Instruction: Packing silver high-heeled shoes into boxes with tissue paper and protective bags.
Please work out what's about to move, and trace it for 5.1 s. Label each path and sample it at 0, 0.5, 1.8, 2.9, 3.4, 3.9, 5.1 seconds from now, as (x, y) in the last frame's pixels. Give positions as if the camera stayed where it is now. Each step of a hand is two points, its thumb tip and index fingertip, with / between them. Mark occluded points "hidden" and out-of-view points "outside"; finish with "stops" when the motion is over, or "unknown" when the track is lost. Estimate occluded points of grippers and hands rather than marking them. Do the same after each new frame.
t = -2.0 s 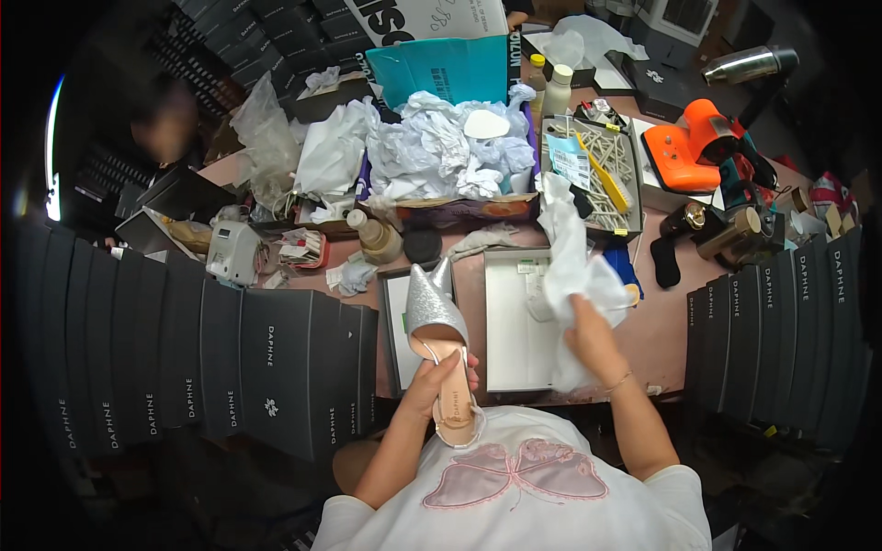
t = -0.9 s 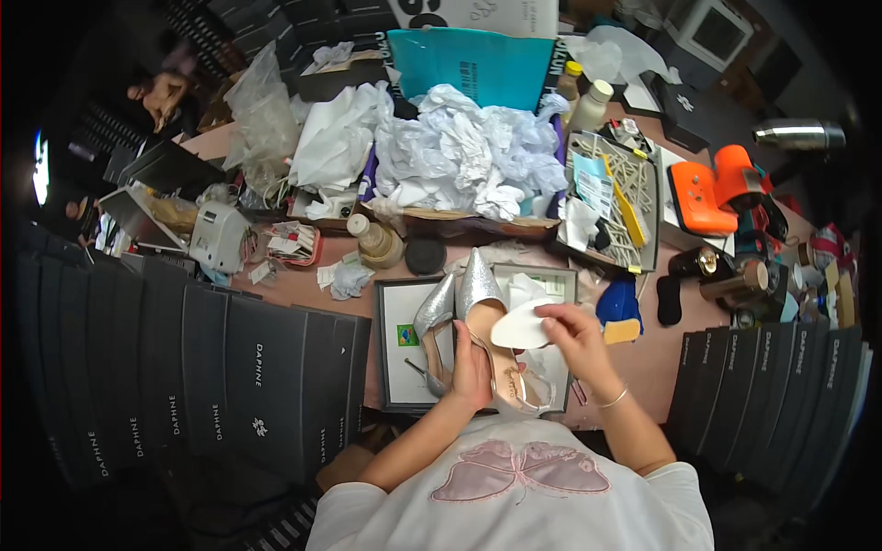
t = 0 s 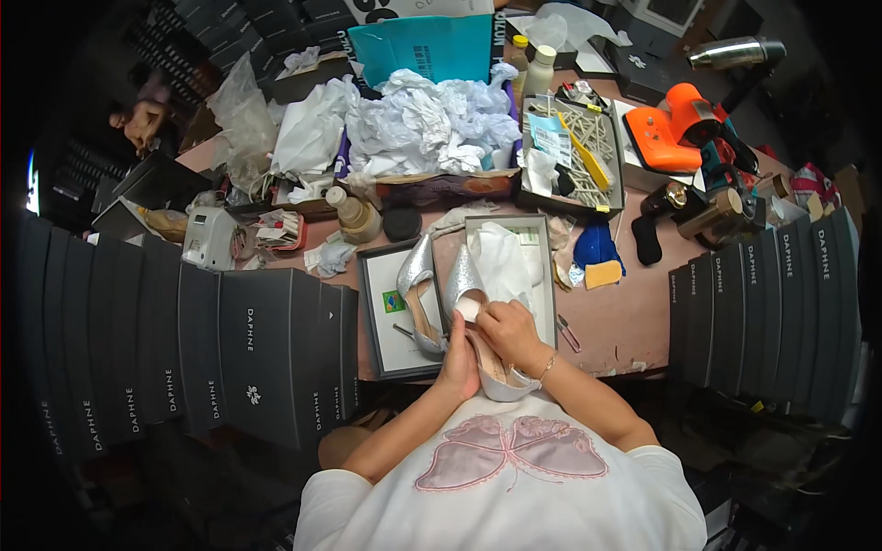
silver high-heeled shoe: (470, 306) (473, 306) (466, 296) (474, 286) (491, 320) (508, 312) (526, 264)
silver high-heeled shoe: (419, 292) (419, 292) (419, 292) (419, 292) (419, 292) (418, 289) (385, 301)
white toe insert: (469, 307) (470, 304) (461, 290) hidden hidden hidden hidden
left hand: (453, 309)/(488, 306) (454, 299)/(492, 303) (470, 300)/(495, 317) (467, 313)/(495, 305) (479, 311)/(512, 317) (417, 305)/(404, 299) (400, 327)/(390, 320)
right hand: (481, 329)/(484, 325) (494, 332)/(494, 326) (502, 288)/(504, 274) (486, 333)/(491, 306) (471, 304)/(484, 267) (508, 300)/(515, 267) (522, 328)/(519, 295)

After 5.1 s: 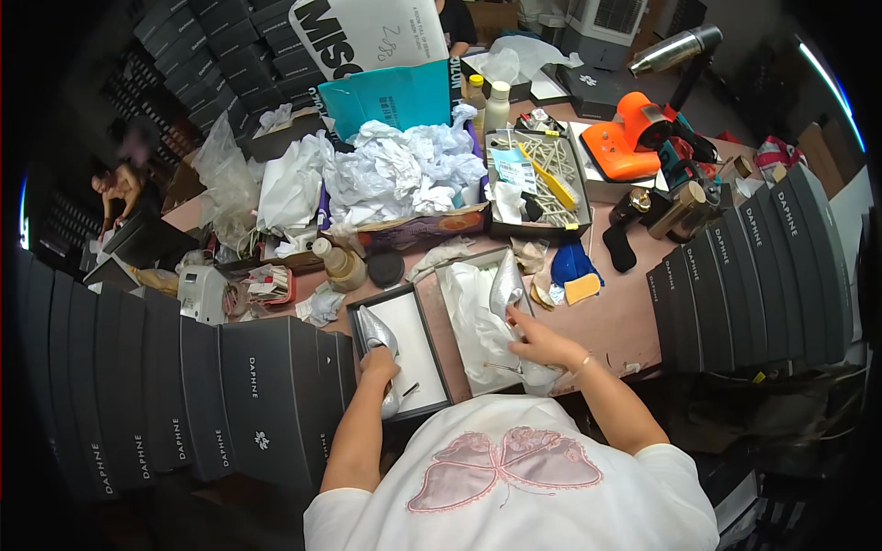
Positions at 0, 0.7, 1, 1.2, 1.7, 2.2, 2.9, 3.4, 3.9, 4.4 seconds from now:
silver high-heeled shoe: (507, 289) (535, 337) (540, 348) (533, 347) (563, 309) (583, 324) (583, 324) (583, 324) (561, 331) (609, 421)
silver high-heeled shoe: (378, 342) (463, 343) (475, 346) (470, 346) (411, 328) (398, 351) stops
white protective shoe bag: (482, 328) (482, 328) (482, 328) (482, 328) (482, 328) (520, 305) (544, 374) (539, 344) (530, 351) (535, 395)
left hand: (395, 366)/(385, 360) (470, 400)/(482, 374) (477, 407)/(491, 384) (472, 406)/(485, 383) (428, 358)/(429, 356) (465, 345)/(442, 314) (478, 386)/(469, 371) (453, 369)/(454, 347) (474, 380)/(468, 375) (489, 367)/(486, 356)
right hand: (511, 350)/(505, 320) (561, 387)/(538, 368) (557, 404)/(533, 381) (551, 401)/(529, 383) (584, 353)/(581, 338) (501, 315)/(504, 318) (519, 366)/(499, 360) (599, 356)/(610, 327) (568, 392)/(566, 355) (699, 454)/(647, 444)

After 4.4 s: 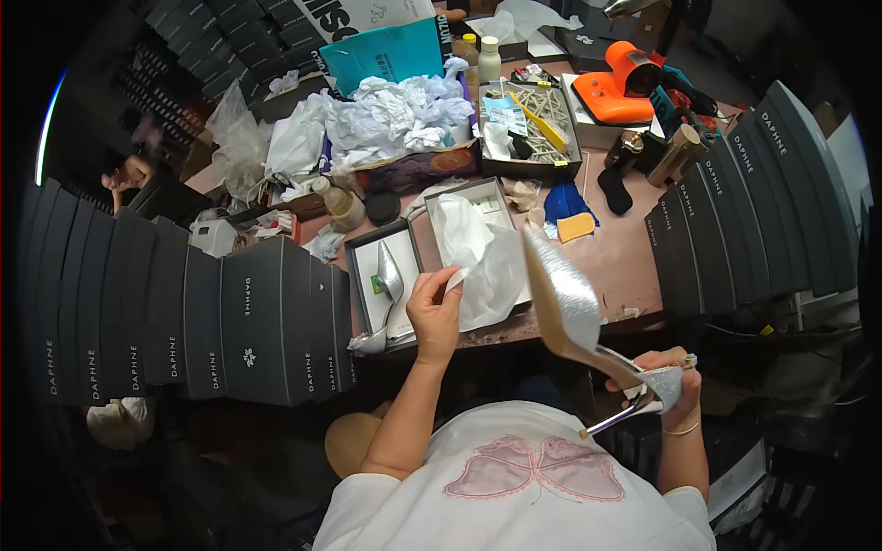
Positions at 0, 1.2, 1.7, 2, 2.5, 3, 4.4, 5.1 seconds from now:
silver high-heeled shoe: (576, 320) (603, 321) hidden hidden hidden hidden hidden hidden
silver high-heeled shoe: (387, 289) (387, 289) (387, 289) (387, 289) (387, 289) (383, 295) (537, 242) (512, 254)
white protective shoe bag: (482, 273) (542, 285) (617, 261) (608, 280) (620, 247) (626, 280) stops
white protective shoe bag: (458, 223) (458, 223) (458, 223) (458, 223) (475, 248) (394, 416) (414, 280) (474, 222)
left hand: (460, 278)/(457, 268) (564, 291)/(563, 278) (645, 353)/(656, 338) (646, 366)/(649, 359) (480, 276)/(486, 260) (384, 450)/(387, 443) (373, 251)/(374, 237) (452, 254)/(452, 241)
right hand: (693, 379)/(631, 367) (642, 314)/(600, 305) (629, 299)/(613, 282) (599, 314)/(606, 290) (590, 295)/(598, 257) (396, 355)/(384, 318) (624, 258)/(586, 248) (506, 256)/(495, 243)

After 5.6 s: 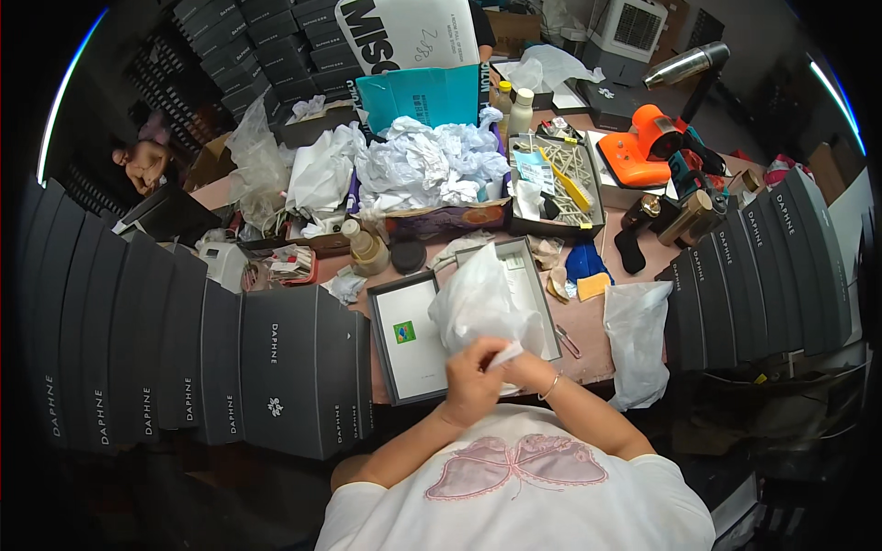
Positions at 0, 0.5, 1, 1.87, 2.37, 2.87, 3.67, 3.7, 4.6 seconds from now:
white protective shoe bag: (637, 339) (637, 339) (637, 339) (637, 339) (637, 339) (637, 339) (630, 341) (629, 339) (571, 347)
white protective shoe bag: (482, 306) (458, 334) (436, 365) (588, 355) (519, 284) (497, 322) (490, 318) stops
small white paper sheet: hidden hidden (510, 310) (508, 296) (443, 239) hidden hidden hidden hidden
left hand: (507, 357)/(504, 348) (439, 354)/(434, 352) (430, 383)/(449, 374) (505, 332)/(511, 324) (437, 253)/(421, 254) (507, 344)/(513, 340) (586, 347)/(583, 344) (591, 345)/(587, 344) (538, 357)/(561, 316)
right hand: (473, 362)/(467, 340) (517, 338)/(510, 287) (492, 402)/(482, 405) (586, 392)/(576, 379) (525, 325)/(521, 315) (512, 374)/(515, 349) (654, 386)/(660, 377) (655, 379)/(658, 371) (624, 384)/(633, 318)

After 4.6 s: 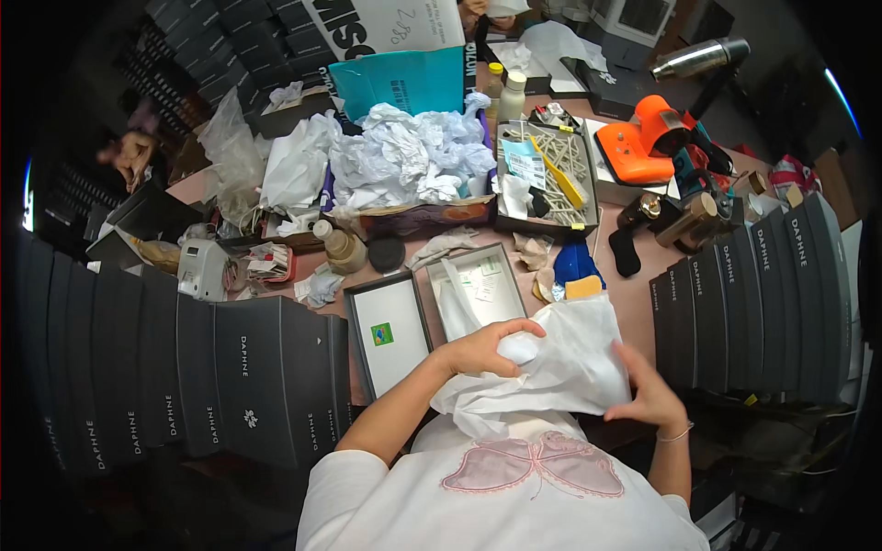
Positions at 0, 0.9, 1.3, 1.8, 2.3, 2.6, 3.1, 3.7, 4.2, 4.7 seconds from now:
white protective shoe bag: (551, 365) (487, 328) hidden hidden hidden hidden hidden hidden hidden hidden
gray shoebox base: (480, 303) (474, 330) (456, 348) (474, 338) (834, 344) (844, 312) (850, 304) hidden hidden hidden
gray Daphne shoebox lid: (389, 333) (391, 339) (506, 337) (473, 332) (859, 343) (865, 291) hidden hidden hidden hidden
gray Daphne shoebox lid: (248, 379) (248, 379) (248, 379) (248, 379) (248, 379) (248, 379) (248, 379) (382, 375) (487, 324) (380, 313)
gray shoebox base: hidden hidden hidden hidden hidden hidden hidden (377, 411) (491, 354) (491, 324)
left hand: (514, 376)/(542, 333) (439, 384)/(429, 381) (483, 394)/(448, 367) (438, 359)/(449, 357) (825, 318)/(819, 292) (798, 449)/(817, 380) (260, 389)/(239, 378) (361, 410)/(338, 386) (435, 355)/(430, 345) (473, 363)/(479, 333)
right hand: (603, 411)/(620, 341) (526, 375)/(527, 344) (539, 332)/(537, 318) (500, 345)/(508, 327) unknown

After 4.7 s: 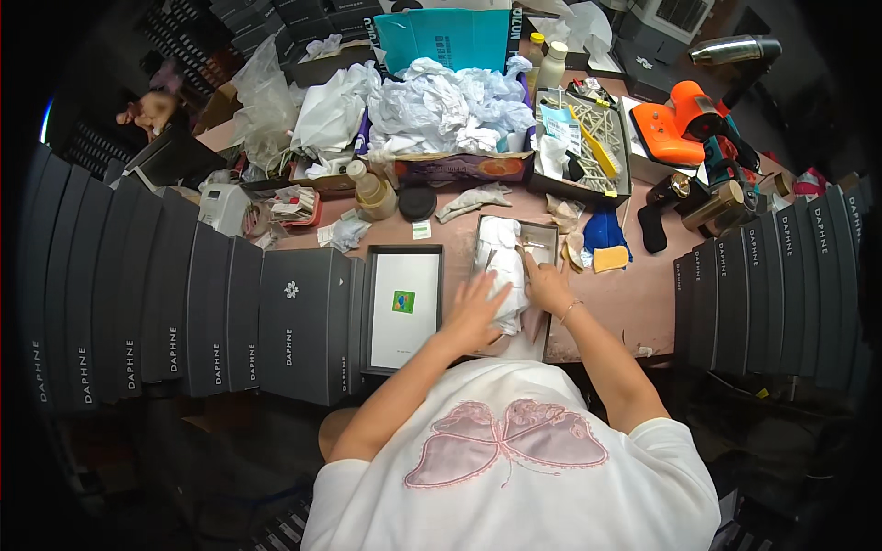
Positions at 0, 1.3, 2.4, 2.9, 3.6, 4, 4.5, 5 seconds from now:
pink glitter high-heeled shoe: hidden (462, 339) (453, 295) (460, 296) (469, 297) (389, 244) stops
pink glitter high-heeled shoe: hidden (509, 254) (509, 254) (509, 254) (509, 254) (512, 271) (482, 285) (474, 299)
crumpled translucent white bag: (499, 275) (399, 304) stops
balled-up white wrapping: hidden (384, 216) (332, 223) stops
white tissue wad: hidden hidden (492, 260) (452, 292) (462, 270) (391, 235) (377, 239) (377, 239)
left hand: (496, 320)/(505, 287) (396, 254)/(386, 238) (445, 277)/(466, 285) (440, 288)/(467, 297) (451, 289)/(483, 292) (436, 281)/(426, 260) (472, 264)/(498, 276) (430, 277)/(483, 287)
right hand: (529, 282)/(528, 258) (492, 314)/(476, 318) (506, 280)/(505, 251) (467, 312)/(463, 288) (457, 285)/(470, 223) (502, 315)/(511, 294) (525, 301)/(525, 286) (485, 285)/(487, 278)

